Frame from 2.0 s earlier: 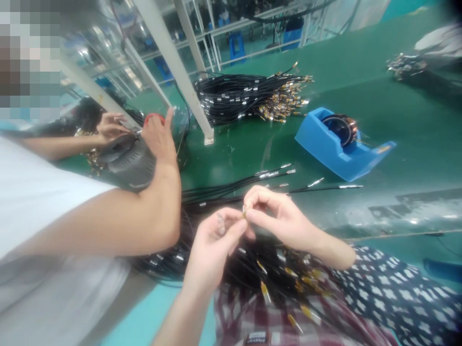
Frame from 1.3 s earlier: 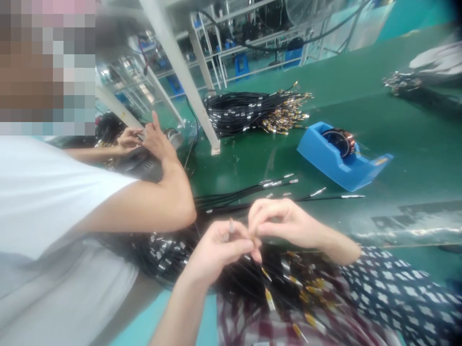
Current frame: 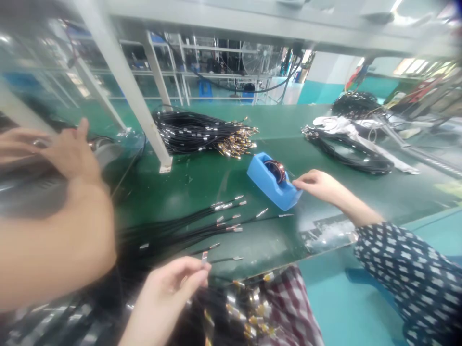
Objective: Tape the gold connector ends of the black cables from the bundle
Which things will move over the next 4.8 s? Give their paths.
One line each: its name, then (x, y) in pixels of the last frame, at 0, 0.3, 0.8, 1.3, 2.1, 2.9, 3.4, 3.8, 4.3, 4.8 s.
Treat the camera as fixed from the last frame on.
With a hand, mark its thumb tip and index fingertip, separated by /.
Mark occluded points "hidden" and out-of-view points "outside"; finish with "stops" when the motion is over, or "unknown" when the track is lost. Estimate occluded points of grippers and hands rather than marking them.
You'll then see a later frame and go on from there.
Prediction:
black cable with metal connector: (205, 258) (203, 260) (205, 258) (206, 256) (201, 256) (189, 250) (197, 252) (197, 252) (196, 253) (192, 255)
piece of amber tape: hidden (298, 186) (301, 189) (300, 191) (207, 267) (198, 265) (197, 259) stops
left hand: (208, 270)/(208, 276) (207, 272)/(207, 275) (209, 269)/(207, 275) (208, 268)/(208, 273) (207, 269)/(205, 271) (199, 259)/(195, 270) (198, 264)/(197, 249) (197, 265)/(197, 251) (193, 258)/(197, 254) (195, 265)/(190, 271)
right hand: (293, 183)/(294, 190) (298, 183)/(300, 189) (302, 190)/(305, 196) (298, 197)/(302, 201) (212, 262)/(218, 277) (202, 262)/(203, 261) (197, 259)/(204, 265) (194, 257)/(203, 264) (192, 259)/(200, 268) (200, 249)/(195, 256)

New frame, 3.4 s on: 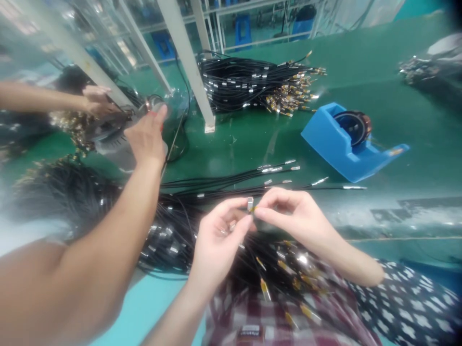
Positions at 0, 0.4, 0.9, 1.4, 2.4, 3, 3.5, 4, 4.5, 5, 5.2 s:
black cable with metal connector: (250, 205) (251, 205) (250, 205) (246, 207) (248, 208) (256, 328) hidden hidden hidden hidden hidden
black cable with metal connector: hidden hidden hidden hidden hidden (238, 215) (252, 200) stops
piece of amber tape: hidden hidden hidden hidden hidden hidden hidden hidden (398, 149) (391, 152) (383, 168)
left hand: (253, 215)/(250, 202) (253, 216)/(251, 204) (250, 209)/(252, 206) (251, 216)/(246, 220) (253, 220)/(251, 225) (265, 230)/(259, 221) (252, 213)/(252, 214) (251, 214)/(250, 211) stops
right hand: (254, 211)/(260, 217) (251, 208)/(259, 216) (250, 209)/(257, 219) (258, 202)/(251, 208) (247, 213)/(254, 217) (245, 209)/(247, 212) (315, 169)/(312, 176) (387, 141)/(385, 151) (401, 146)/(396, 154) (396, 151)/(389, 160) (382, 168)/(389, 174)

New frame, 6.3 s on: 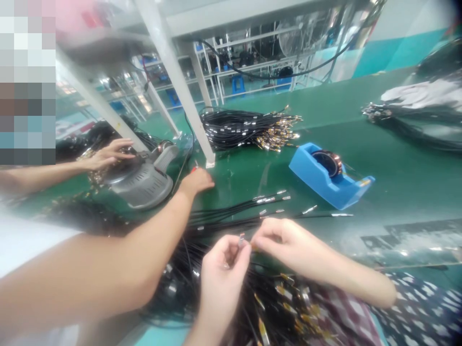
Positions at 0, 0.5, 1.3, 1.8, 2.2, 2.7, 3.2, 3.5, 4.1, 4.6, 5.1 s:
black cable with metal connector: (242, 238) (230, 237) (228, 240) (229, 241) (230, 241) (230, 237) (231, 236) (230, 235) (229, 239) (227, 241) (221, 238)
piece of amber tape: (253, 246) (243, 241) (231, 245) (231, 245) (231, 245) (232, 243) (233, 240) (232, 241) (229, 241) (226, 243) (220, 241)
left hand: (250, 246)/(249, 250) (245, 237)/(242, 247) (230, 250)/(233, 237) (232, 248)/(234, 235) (234, 247)/(235, 237) (229, 238)/(233, 243) (237, 244)/(235, 253) (237, 242)/(234, 250) (232, 241)/(236, 253) (229, 243)/(231, 253) (219, 241)/(227, 256)
right hand: (255, 240)/(259, 253) (246, 241)/(245, 243) (228, 242)/(237, 252) (225, 239)/(235, 251) (225, 239)/(236, 250) (230, 242)/(240, 253) (236, 231)/(238, 250) (239, 228)/(235, 236) (227, 237)/(233, 247) (228, 239)/(235, 251) (219, 232)/(228, 247)

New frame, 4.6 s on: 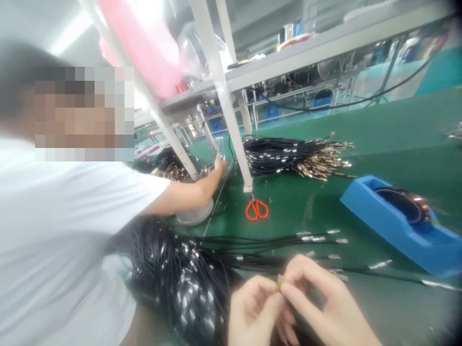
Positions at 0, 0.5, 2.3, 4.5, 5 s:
left hand: (285, 289)/(283, 299) (271, 281)/(280, 303) outside/(313, 297) unknown
right hand: (282, 282)/(289, 300) (272, 272)/(281, 291) unknown

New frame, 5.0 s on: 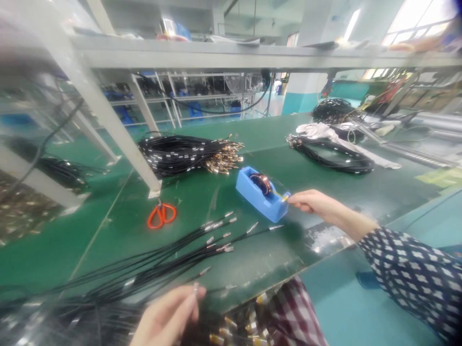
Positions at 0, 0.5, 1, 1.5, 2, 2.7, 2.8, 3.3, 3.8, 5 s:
black cable with metal connector: hidden (191, 294) (147, 309) (152, 297) (149, 295) (155, 289) (156, 289) (171, 286) (171, 289) (166, 283)
piece of amber tape: (286, 199) (278, 228) (206, 263) (182, 300) (184, 286) (183, 297) (185, 297) (173, 291) (173, 293) (171, 286)
right hand: (287, 200)/(298, 207) (280, 227)/(282, 231) (198, 265)/(212, 270) (179, 289)/(193, 305) (187, 271)/(186, 286) (184, 298)/(185, 295) (189, 290)/(188, 300) (172, 291)/(182, 298) (165, 291)/(179, 297) (183, 268)/(176, 277)

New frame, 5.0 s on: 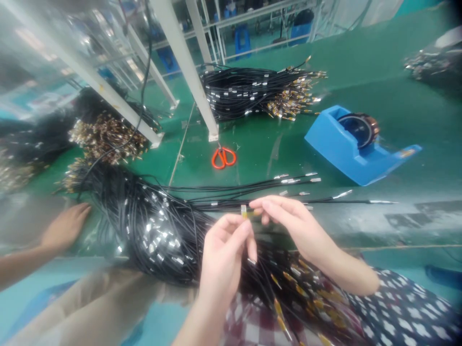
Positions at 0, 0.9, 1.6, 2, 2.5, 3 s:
black cable with metal connector: (244, 211) (248, 215) (272, 308) hidden hidden hidden
black cable with metal connector: (278, 227) (278, 227) (278, 227) (284, 224) (280, 211) (218, 199)
black cable with metal connector: (310, 245) (310, 245) (310, 245) (303, 235) (298, 228) (231, 209)
left hand: (254, 221)/(247, 228) (254, 221)/(253, 229) (282, 307)/(277, 313) (269, 234)/(274, 236) (262, 213)/(265, 222) (228, 204)/(235, 213)
right hand: (261, 203)/(251, 209) (249, 215)/(254, 224) (280, 200)/(279, 215) (309, 229)/(309, 229) (304, 224)/(307, 234) (220, 192)/(232, 206)

